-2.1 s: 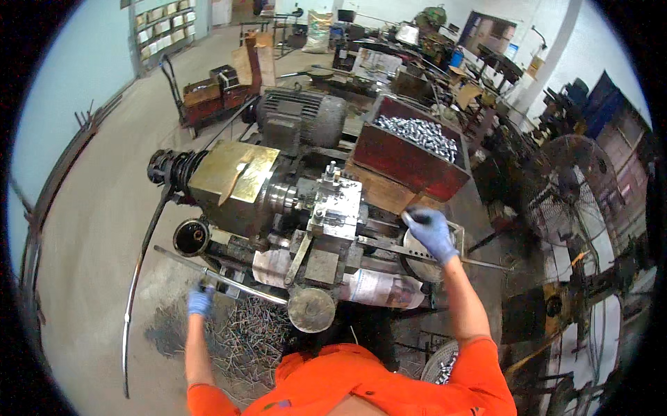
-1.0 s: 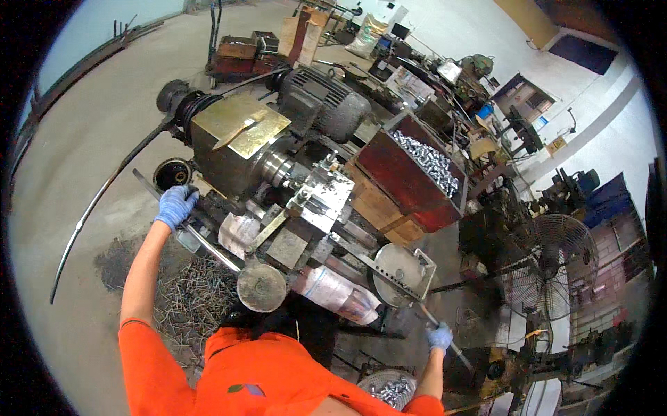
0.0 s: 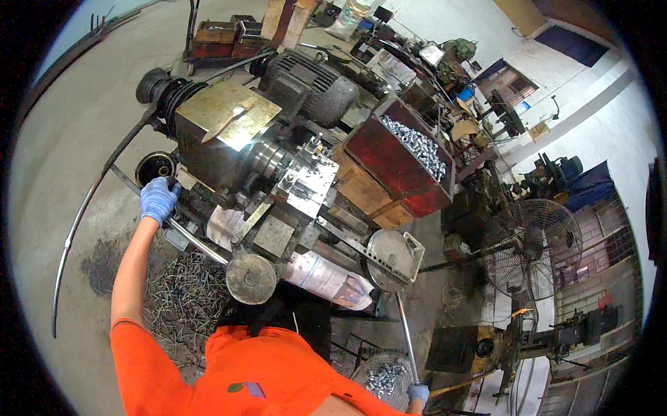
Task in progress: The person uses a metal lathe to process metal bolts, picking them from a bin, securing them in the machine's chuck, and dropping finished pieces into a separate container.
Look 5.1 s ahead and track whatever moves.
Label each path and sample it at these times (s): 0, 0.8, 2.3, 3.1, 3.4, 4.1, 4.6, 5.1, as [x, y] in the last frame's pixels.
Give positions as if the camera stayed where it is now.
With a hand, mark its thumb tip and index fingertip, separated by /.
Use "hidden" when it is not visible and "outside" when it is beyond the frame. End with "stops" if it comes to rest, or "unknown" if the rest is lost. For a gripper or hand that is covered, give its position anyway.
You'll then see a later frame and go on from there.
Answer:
straight steel feed lever: [407, 339] [406, 338] [404, 339] [402, 339] [401, 340] [398, 343] [397, 351] [416, 332]
right hand: [413, 385]/[417, 390] [410, 385]/[417, 390] [408, 389]/[412, 394] [406, 388]/[411, 396] [404, 390]/[408, 396] [402, 392]/[406, 399] [397, 386]/[402, 390] [417, 330]/[424, 330]

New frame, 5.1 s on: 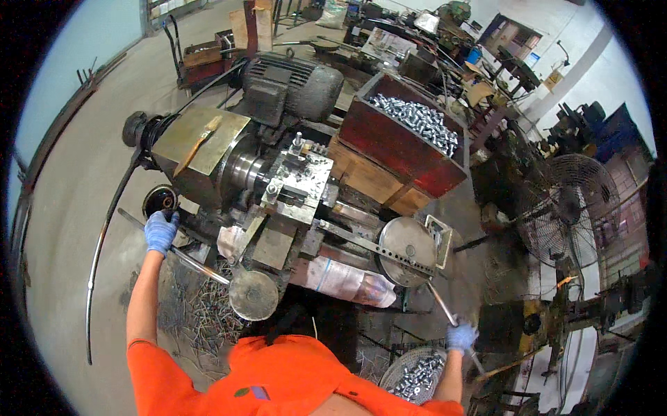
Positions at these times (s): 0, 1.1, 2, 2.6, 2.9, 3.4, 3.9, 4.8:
long curved clamp lever: [100, 241] [100, 241] [104, 230] [127, 218] [126, 219] [123, 224] [146, 204] [120, 239]
straight steel feed lever: [452, 322] [471, 275] stops
silver metal bolt: hidden [271, 179] [266, 175] [263, 173] [332, 143] [383, 231] hidden hidden
left hand: [174, 215]/[168, 216] [199, 254]/[192, 255] [99, 249]/[94, 253] [130, 247]/[126, 248] [130, 245]/[126, 246] [123, 233]/[121, 236] [136, 243]/[130, 235] [133, 241]/[132, 240]
right hand: [453, 321]/[460, 319] [403, 324]/[412, 326] [251, 192]/[267, 181] [250, 187]/[271, 181] [324, 144]/[344, 152] [400, 252]/[409, 241] [418, 370]/[422, 373] [413, 287]/[412, 284]

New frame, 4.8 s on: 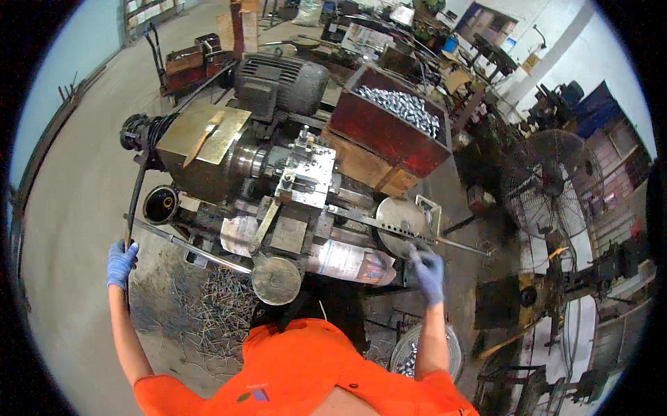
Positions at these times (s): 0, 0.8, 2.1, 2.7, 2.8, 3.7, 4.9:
long curved clamp lever: [128, 237] [120, 264] [108, 244] stops
straight steel feed lever: [463, 246] [463, 246] [463, 246] [463, 252] [462, 255] [461, 286] [442, 305]
wooden-handled brush: [204, 137] [204, 137] [204, 137] [204, 137] [204, 137] [253, 192] [204, 140]
silver metal bolt: [414, 252] [258, 162] [272, 168] [272, 168] [272, 168] [272, 168] hidden
left hand: [137, 242]/[134, 243] [134, 291]/[124, 286] [198, 258]/[192, 255] [156, 181]/[144, 166] [180, 161]/[162, 140] [255, 197]/[252, 194] [163, 223]/[162, 244]
right hand: [412, 258]/[410, 257] [246, 154]/[270, 159] [416, 223]/[421, 225] [454, 252]/[463, 249] [452, 254]/[460, 253] [447, 277]/[457, 278] [461, 355]/[469, 360]

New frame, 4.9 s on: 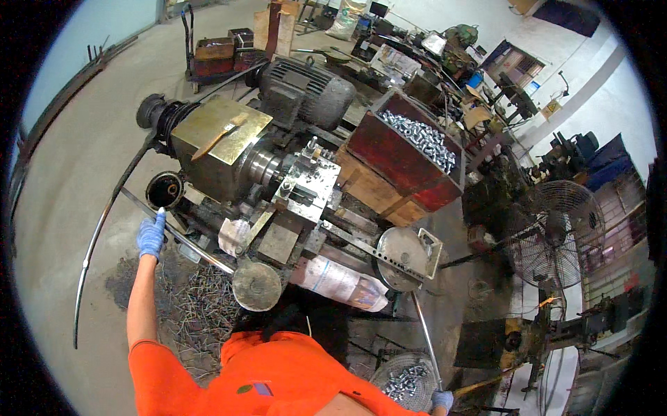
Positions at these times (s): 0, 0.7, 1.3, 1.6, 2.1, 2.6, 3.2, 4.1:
straight steel feed lever: [426, 338] [424, 340] [421, 342] [420, 342] [418, 343] stops
right hand: [438, 390]/[445, 395] [434, 392]/[438, 396] [433, 397]/[437, 399] [430, 397]/[437, 399] [429, 399]/[435, 401] [429, 400]/[434, 403] [426, 402]/[431, 404] [424, 402]/[428, 405]

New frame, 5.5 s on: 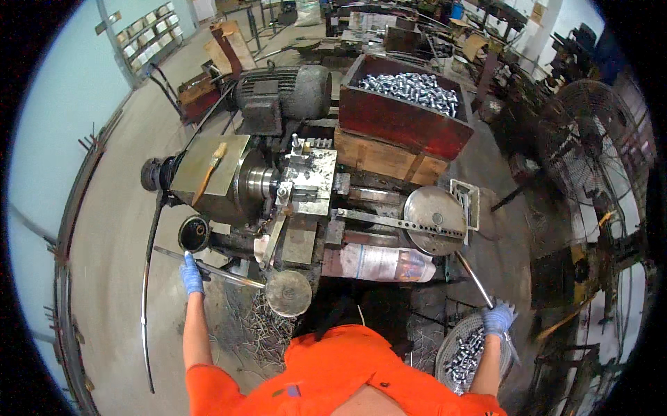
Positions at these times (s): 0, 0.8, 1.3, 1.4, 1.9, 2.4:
long curved clamp lever: [146, 270] [146, 270] [146, 270] [146, 270] [138, 278] [158, 287]
straight steel feed lever: [487, 300] [506, 233] stops
left hand: [187, 251]/[198, 265] [219, 270]/[214, 271] [234, 278]/[231, 277] [232, 278]/[230, 277] [146, 264]/[143, 261] [174, 300]/[165, 304]
right hand: [486, 306]/[497, 301] [466, 287]/[480, 283] [465, 294]/[473, 296] [471, 282]/[479, 283] [298, 193]/[306, 182] [262, 201]/[278, 187]

